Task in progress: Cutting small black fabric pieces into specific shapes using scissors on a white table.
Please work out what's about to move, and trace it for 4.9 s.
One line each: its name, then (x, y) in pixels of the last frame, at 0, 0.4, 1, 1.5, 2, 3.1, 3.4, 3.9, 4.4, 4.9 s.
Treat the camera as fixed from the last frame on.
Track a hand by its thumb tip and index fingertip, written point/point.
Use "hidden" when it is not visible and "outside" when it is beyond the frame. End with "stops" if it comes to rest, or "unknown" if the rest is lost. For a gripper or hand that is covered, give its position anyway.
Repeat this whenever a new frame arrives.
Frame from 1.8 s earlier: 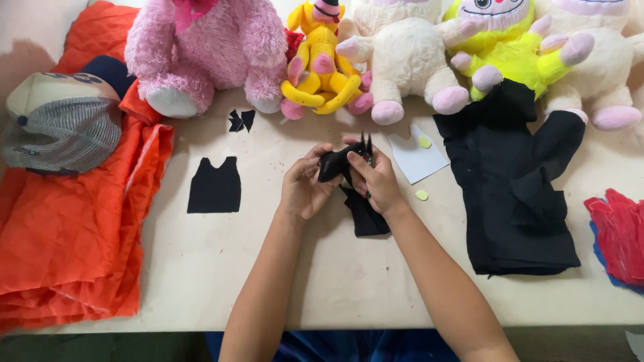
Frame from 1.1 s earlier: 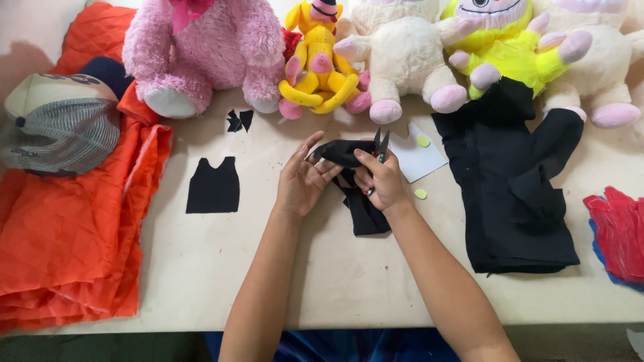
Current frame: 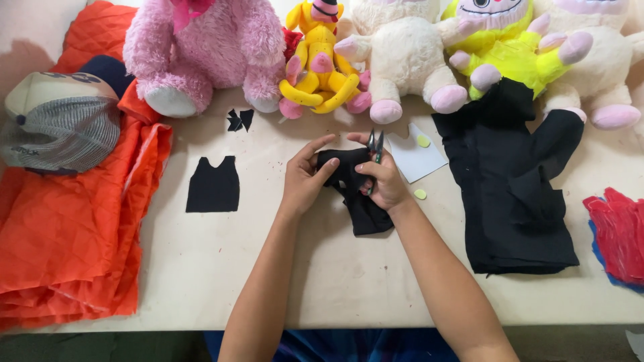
small thread snips: (375, 152) (374, 152) (377, 152) (369, 155) (363, 156) (340, 157) stops
black vest-shaped fabric piece: (344, 165) (338, 164) (338, 172) (333, 172) (323, 169) (314, 160) stops
left hand: (332, 163)/(327, 137) (327, 160)/(320, 128) (327, 155)/(331, 143) (317, 152)/(328, 162) (331, 154)/(328, 160) (331, 156)/(327, 165) (333, 155)/(331, 165) (327, 155)/(330, 152) stops
right hand: (354, 169)/(348, 136) (354, 158)/(352, 147) (353, 157)/(354, 152) (342, 162)/(345, 158) (347, 158)/(341, 157) (346, 152)/(339, 161) (348, 152)/(340, 164) (347, 153)/(339, 165) (348, 152)/(341, 166) (347, 153)/(344, 171)

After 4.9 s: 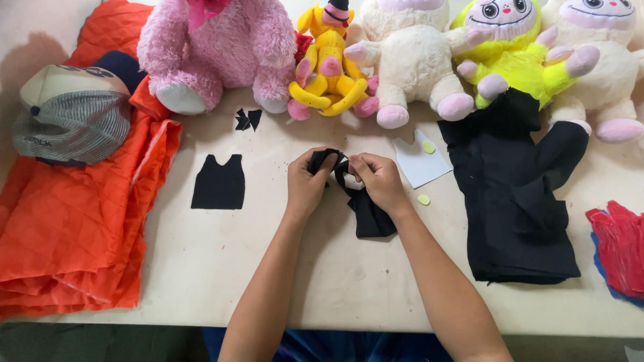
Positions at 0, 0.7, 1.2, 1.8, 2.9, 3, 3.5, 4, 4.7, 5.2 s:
small thread snips: (346, 158) (346, 158) (346, 160) (345, 161) (346, 160) (347, 156) (346, 156) (347, 156) (345, 161) (361, 165)
left hand: (331, 155)/(335, 149) (335, 157)/(336, 152) (336, 158)/(338, 155) (338, 163)/(339, 159) (339, 162)/(342, 161) (339, 163)/(340, 162) (339, 164)/(341, 162) (339, 163)/(341, 162) (339, 163)/(341, 163) (340, 157)/(349, 155)
right hand: (353, 155)/(348, 174) (352, 156)/(348, 173) (352, 155)/(346, 171) (351, 157)/(346, 172) (351, 156)/(346, 172) (354, 153)/(350, 172) (353, 154)/(351, 174) (354, 155)/(348, 171) (349, 155)/(344, 170) (342, 172)/(344, 157)

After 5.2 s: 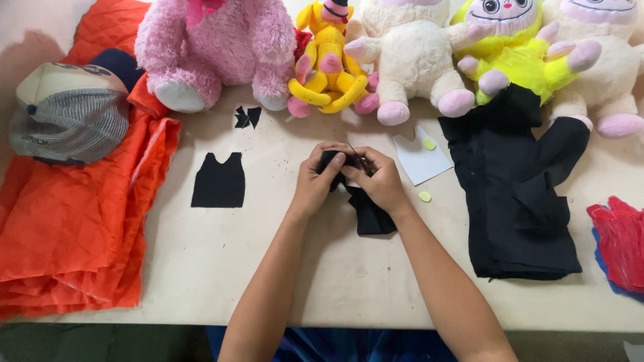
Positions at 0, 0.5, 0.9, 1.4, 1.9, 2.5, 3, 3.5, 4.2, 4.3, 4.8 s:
small thread snips: (362, 162) (419, 140) (432, 138) (428, 140) (424, 141) (433, 139) (434, 139) (435, 140) (382, 163) (380, 166) (388, 156)
black vest-shaped fabric piece: (334, 161) (387, 148) (396, 148) (394, 151) (390, 152) (397, 149) (398, 151) (396, 153) (363, 189) (360, 193) (349, 173)
black fabric offcut with strip: (372, 215) (374, 206) (361, 185) (393, 253) (378, 228) (384, 281) stops
left hand: (342, 155)/(351, 153) (335, 149)/(336, 146) (303, 138)/(311, 146) (374, 217)/(399, 213) (370, 203)/(366, 188) (360, 170)/(366, 160) (370, 183)/(384, 173) (384, 194)/(394, 182) (373, 187)/(364, 153) (366, 186)/(363, 161) (321, 151)/(343, 148)
right hand: (343, 169)/(345, 154) (400, 132)/(399, 133) (415, 136)/(418, 133) (413, 140)/(413, 136) (408, 140)/(408, 136) (414, 138)/(416, 133) (414, 138)/(415, 134) (414, 139)/(416, 135) (358, 171)/(358, 162) (359, 173)/(357, 165) (363, 169)/(367, 167)

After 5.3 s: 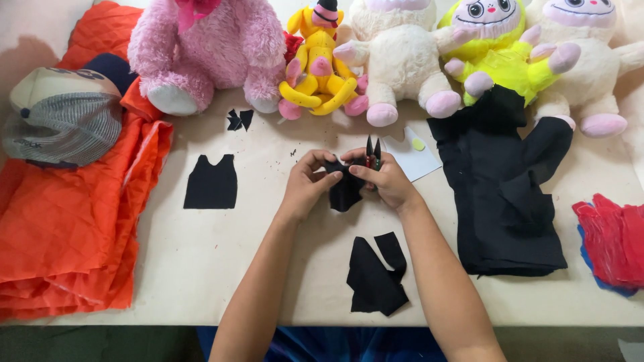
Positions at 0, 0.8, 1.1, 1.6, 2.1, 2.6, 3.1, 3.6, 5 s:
small thread snips: (373, 155) (367, 152) (331, 147) (242, 155) (240, 155) (244, 154) (228, 152) (237, 163) (282, 150)
black vest-shaped fabric piece: (344, 186) (335, 178) (295, 174) (223, 182) (214, 186) (216, 182) (198, 165) (213, 185) (218, 178)
left hand: (342, 175)/(335, 158) (337, 172)/(324, 150) (282, 152)/(279, 151) (212, 170)/(207, 170) (196, 173)/(195, 169) (193, 167)/(192, 166) (171, 146)/(175, 148) (194, 171)/(193, 172) (236, 191)/(220, 177)
right hand: (347, 168)/(345, 160) (344, 162)/(348, 154) (306, 151)/(313, 148) (237, 169)/(238, 168) (230, 171)/(231, 167) (235, 163)/(234, 157) (220, 151)/(211, 150) (229, 176)/(226, 173) (282, 152)/(279, 145)

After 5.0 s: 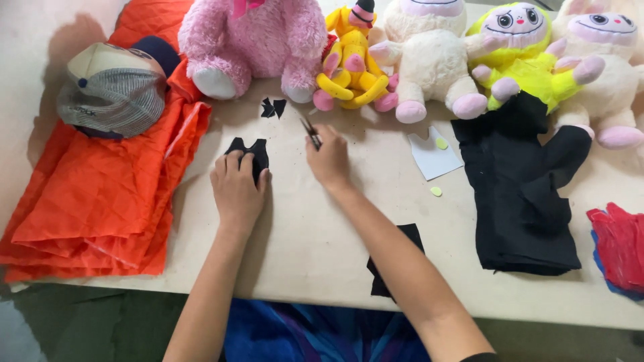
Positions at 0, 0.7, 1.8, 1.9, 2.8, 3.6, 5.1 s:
small thread snips: (312, 135) (334, 145) (333, 145) (333, 145) (331, 146) (331, 146) (381, 156)
black vest-shaped fabric piece: (250, 157) (254, 152) (259, 158) (252, 150) (248, 153) (259, 153) (345, 171)
left hand: (265, 171)/(251, 157) (259, 152)/(259, 153) (268, 134)/(254, 125) (268, 150)/(258, 141) (276, 148)/(259, 134) (268, 147)/(253, 129) (336, 166)/(334, 136)
right hand: (311, 137)/(309, 130) (334, 147)/(333, 144) (334, 146)/(332, 146) (334, 147)/(332, 146) (333, 149)/(332, 148) (332, 149)/(332, 150) (364, 167)/(369, 164)

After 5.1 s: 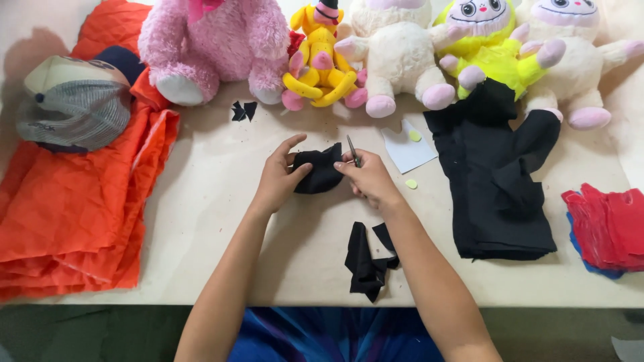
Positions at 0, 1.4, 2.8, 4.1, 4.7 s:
small thread snips: (353, 153) (322, 146) (234, 168) (354, 147) (362, 154)
black vest-shaped fabric piece: (318, 170) (286, 171) (213, 197) (190, 190) (208, 188)
black vest-shaped fabric piece: (318, 173) (287, 174) (213, 199) (188, 193) (208, 188)
black fabric offcut with strip: (366, 263) (366, 263) (366, 263) (366, 263) (362, 226)
left hand: (308, 166)/(303, 136) (268, 157)/(270, 135) (198, 178)/(195, 156) (241, 182)/(229, 158) (352, 216)/(351, 212)
right hand: (337, 165)/(342, 162) (298, 154)/(302, 156) (233, 174)/(234, 179) (346, 151)/(344, 152) (347, 154)/(343, 160)

